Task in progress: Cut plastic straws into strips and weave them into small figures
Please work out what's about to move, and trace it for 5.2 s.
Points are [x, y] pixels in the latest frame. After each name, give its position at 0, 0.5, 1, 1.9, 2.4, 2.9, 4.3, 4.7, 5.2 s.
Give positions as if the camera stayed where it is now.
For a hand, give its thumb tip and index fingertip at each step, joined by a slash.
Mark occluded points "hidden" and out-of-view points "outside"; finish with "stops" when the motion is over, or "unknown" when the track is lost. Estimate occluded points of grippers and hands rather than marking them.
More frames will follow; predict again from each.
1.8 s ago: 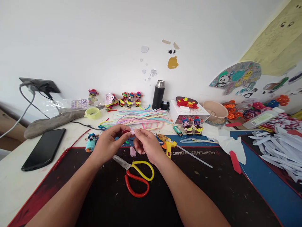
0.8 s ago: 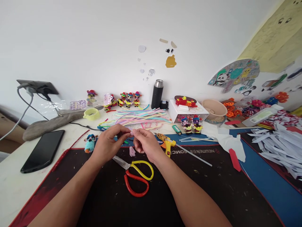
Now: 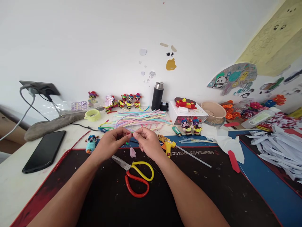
small pink and red craft piece: [131, 134] [133, 136] [132, 134] [132, 134] [130, 136] [131, 136] [126, 128] [125, 129] [130, 133]
left hand: [133, 135]/[131, 137] [134, 136]/[131, 140] [135, 136]/[134, 137] [131, 132]/[130, 137] [128, 136]/[130, 135] [131, 136]/[129, 137] [128, 132]/[127, 128] [129, 131]/[127, 130] [131, 132]/[130, 133]

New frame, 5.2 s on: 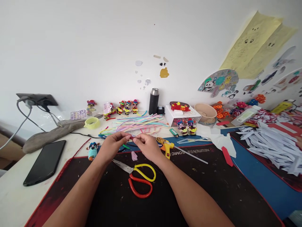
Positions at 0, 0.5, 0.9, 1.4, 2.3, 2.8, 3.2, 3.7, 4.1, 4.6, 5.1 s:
right hand: [133, 139]/[134, 142] [134, 139]/[135, 143] [138, 132]/[137, 137] [137, 134]/[137, 139] [135, 135]/[136, 139] stops

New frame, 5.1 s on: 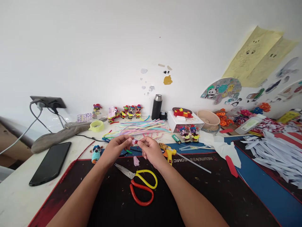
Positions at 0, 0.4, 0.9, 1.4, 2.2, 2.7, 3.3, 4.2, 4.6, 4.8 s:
left hand: [134, 139]/[134, 141] [136, 143]/[134, 146] [137, 143]/[136, 144] [136, 145]/[137, 146] [136, 144]/[133, 147] [136, 144]/[136, 147] [137, 144]/[136, 142] stops

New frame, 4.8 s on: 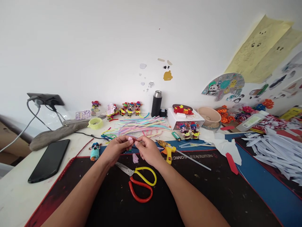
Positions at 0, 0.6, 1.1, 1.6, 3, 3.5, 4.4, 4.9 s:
small pink and red craft piece: [131, 139] [131, 139] [116, 127] hidden hidden hidden hidden hidden
short red strip: [114, 119] [114, 119] [114, 119] [114, 119] hidden hidden [132, 141] [133, 141]
left hand: [136, 142]/[134, 141] [134, 140]/[133, 140] [118, 128]/[118, 126] [114, 120]/[113, 119] [121, 119]/[119, 120] [140, 131]/[138, 131] [144, 131]/[142, 128] [146, 121]/[143, 122]
right hand: [135, 142]/[136, 144] [133, 143]/[133, 145] [127, 151]/[128, 155] [124, 157]/[125, 159] [119, 163]/[124, 163] [120, 163]/[124, 162] [119, 169]/[122, 166] [118, 170]/[121, 168]

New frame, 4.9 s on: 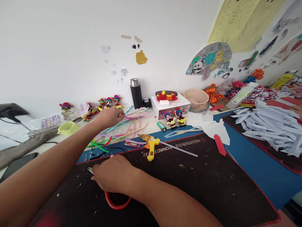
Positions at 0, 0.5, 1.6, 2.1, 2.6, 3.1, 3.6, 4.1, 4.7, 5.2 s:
small pink and red craft piece: hidden [103, 101] hidden hidden [87, 145] [85, 147] [85, 141] [89, 140] [94, 138] [97, 141]
long red strip: [130, 117] [121, 109] [133, 130] [123, 122] [139, 136] [138, 133] [135, 136] stops
left hand: [123, 116]/[122, 118] [112, 101]/[110, 103] [120, 134]/[119, 137] [107, 127]/[105, 130] [101, 143]/[102, 145] [99, 144]/[102, 146] [94, 139]/[100, 138] [89, 135]/[98, 129] [98, 138]/[101, 137] [99, 140]/[103, 140]
right hand: [90, 179]/[96, 174] [87, 181]/[94, 176] [83, 182]/[92, 178] [83, 174]/[91, 172] [98, 139]/[103, 145] [104, 138]/[110, 145] [97, 146]/[105, 148] [94, 149]/[102, 152] [97, 145]/[104, 150] [98, 143]/[104, 149]

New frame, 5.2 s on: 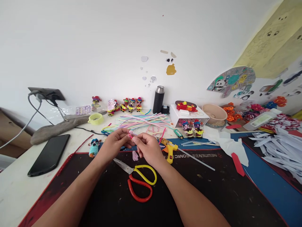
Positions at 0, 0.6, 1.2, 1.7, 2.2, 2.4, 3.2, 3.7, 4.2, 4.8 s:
small pink and red craft piece: [130, 135] [132, 135] [132, 135] [127, 136] [128, 141] [132, 147] [130, 142] [128, 141] [131, 149] [131, 151]
left hand: [135, 134]/[132, 135] [135, 135]/[135, 136] [133, 135]/[132, 138] [127, 133]/[125, 135] [129, 140]/[127, 142] [133, 149]/[130, 149] [135, 143]/[131, 144] [130, 138]/[129, 140] [133, 151]/[132, 150] [132, 151]/[129, 152]
right hand: [133, 137]/[134, 143] [134, 135]/[136, 142] [133, 138]/[134, 144] [130, 141]/[131, 146] [131, 142]/[133, 147] [132, 142]/[133, 147] [132, 146]/[130, 144] [131, 145]/[130, 151] [133, 148]/[133, 151] [133, 148]/[133, 150]

